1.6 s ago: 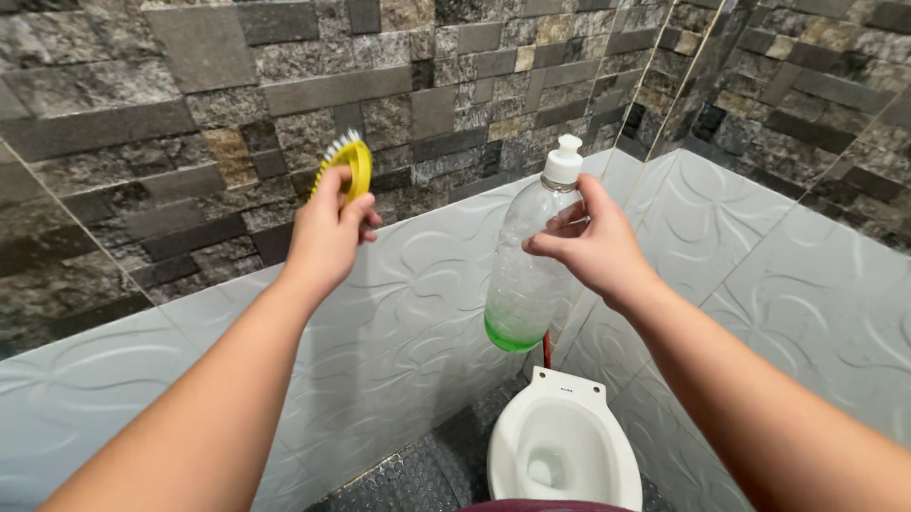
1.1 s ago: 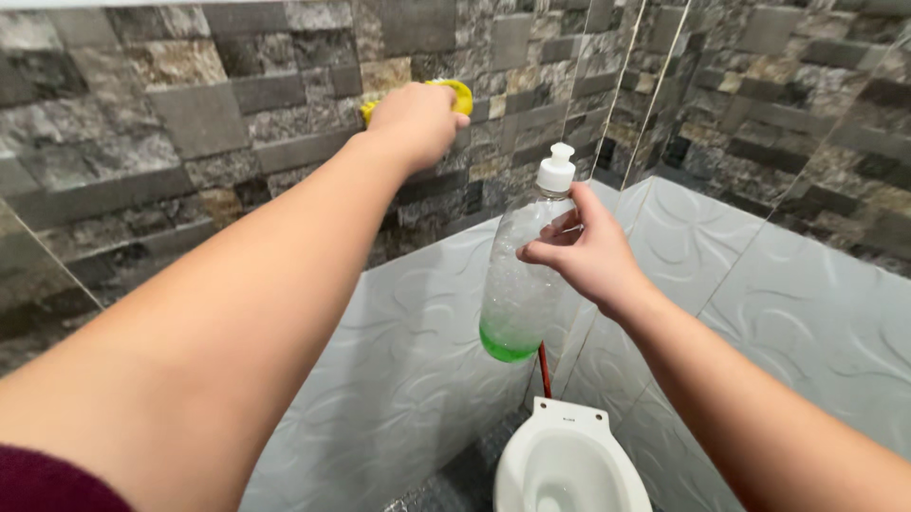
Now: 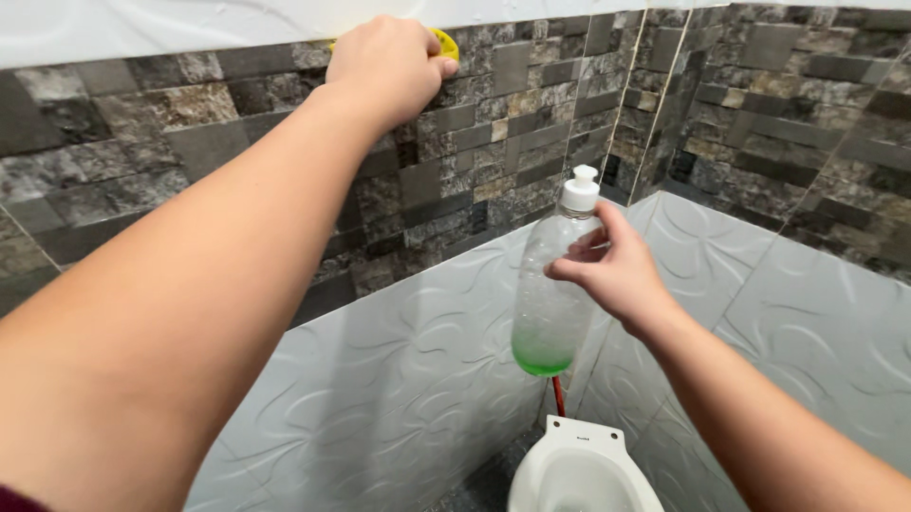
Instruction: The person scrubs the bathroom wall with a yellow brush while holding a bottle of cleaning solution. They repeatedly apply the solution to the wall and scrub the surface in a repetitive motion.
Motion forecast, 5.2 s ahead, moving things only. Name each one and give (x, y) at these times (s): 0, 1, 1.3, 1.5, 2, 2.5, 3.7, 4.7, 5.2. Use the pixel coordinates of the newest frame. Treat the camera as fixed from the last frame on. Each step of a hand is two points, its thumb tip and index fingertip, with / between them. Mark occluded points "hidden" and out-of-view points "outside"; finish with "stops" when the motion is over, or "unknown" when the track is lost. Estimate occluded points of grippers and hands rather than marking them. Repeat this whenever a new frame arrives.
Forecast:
yellow scrub brush: (406, 44) (427, 89) (445, 153) (400, 217) (336, 123) (358, 221) (77, 252) (44, 425) (157, 396)
clear bottle of green cleaning solution: (558, 282) (568, 276) (589, 286) (583, 289) (552, 299) (563, 317) (454, 330) (299, 397) (306, 404)
left hand: (454, 66)/(436, 60) (470, 112)/(454, 106) (490, 178)/(467, 179) (438, 242)/(422, 242) (372, 145)/(358, 135) (400, 247)/(385, 242) (133, 282)/(108, 270) (95, 453)/(84, 439) (203, 425)/(192, 407)
right hand: (549, 270)/(573, 211) (563, 264)/(588, 211) (583, 272)/(611, 216) (578, 277)/(605, 220) (546, 286)/(570, 236) (555, 306)/(576, 248) (448, 320)/(466, 262) (287, 390)/(324, 318) (294, 397)/(336, 327)

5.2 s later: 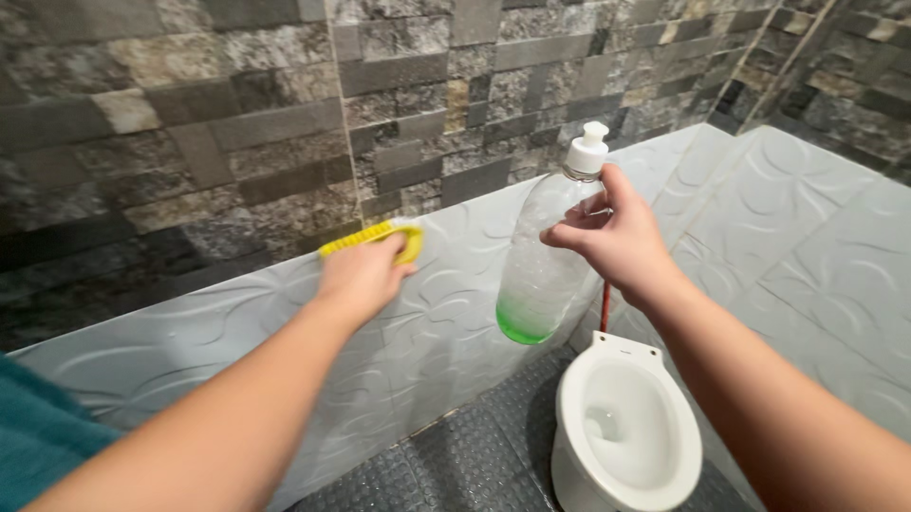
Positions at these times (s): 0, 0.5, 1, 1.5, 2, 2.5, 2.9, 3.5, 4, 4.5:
yellow scrub brush: (373, 242) (319, 289) (431, 224) (537, 189) (556, 182) (594, 167) (590, 168) (608, 172) (688, 130) (653, 186)
clear bottle of green cleaning solution: (549, 245) (533, 253) (579, 244) (649, 208) (675, 186) (710, 176) (720, 173) (747, 174) (801, 149) (819, 153)
left hand: (415, 269)/(397, 255) (358, 318)/(343, 302) (469, 255)/(450, 239) (572, 216)/(553, 201) (590, 207)/(571, 195) (625, 193)/(609, 180) (623, 193)/(603, 183) (646, 197)/(620, 178) (727, 154)/(698, 130) (695, 207)/(666, 183)
right hand: (548, 236)/(574, 183) (529, 244)/(553, 191) (573, 235)/(597, 188) (647, 202)/(667, 156) (673, 180)/(686, 136) (708, 172)/(723, 131) (720, 168)/(733, 126) (747, 170)/(764, 132) (801, 146)/(830, 108) (818, 147)/(852, 110)

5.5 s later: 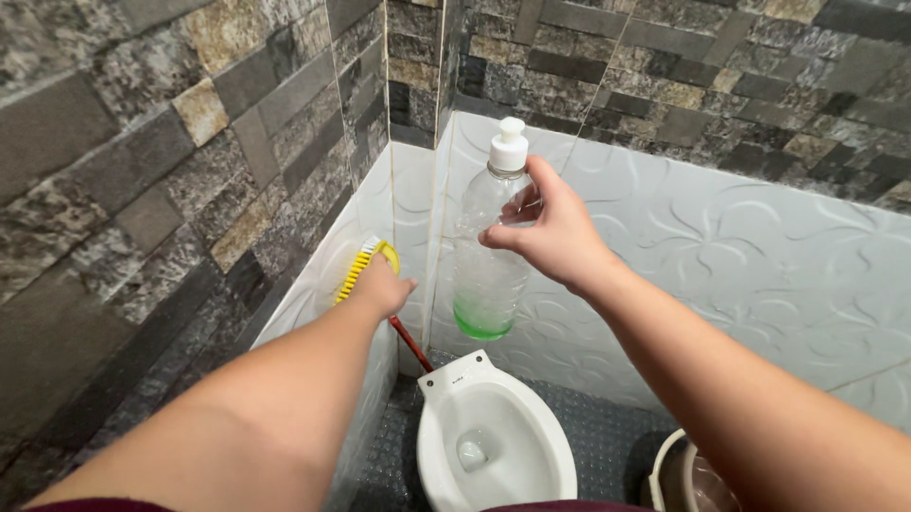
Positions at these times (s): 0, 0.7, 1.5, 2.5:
yellow scrub brush: (366, 267) (371, 250) (232, 409) (134, 480)
clear bottle of green cleaning solution: (494, 242) (494, 238) (401, 349) (356, 446)
left hand: (414, 283)/(381, 262) (416, 264)/(388, 240) (290, 428)/(267, 397) (215, 483)/(177, 448)
right hand: (484, 240)/(504, 174) (488, 237)/(504, 170) (394, 352)/(387, 266) (342, 457)/(336, 336)

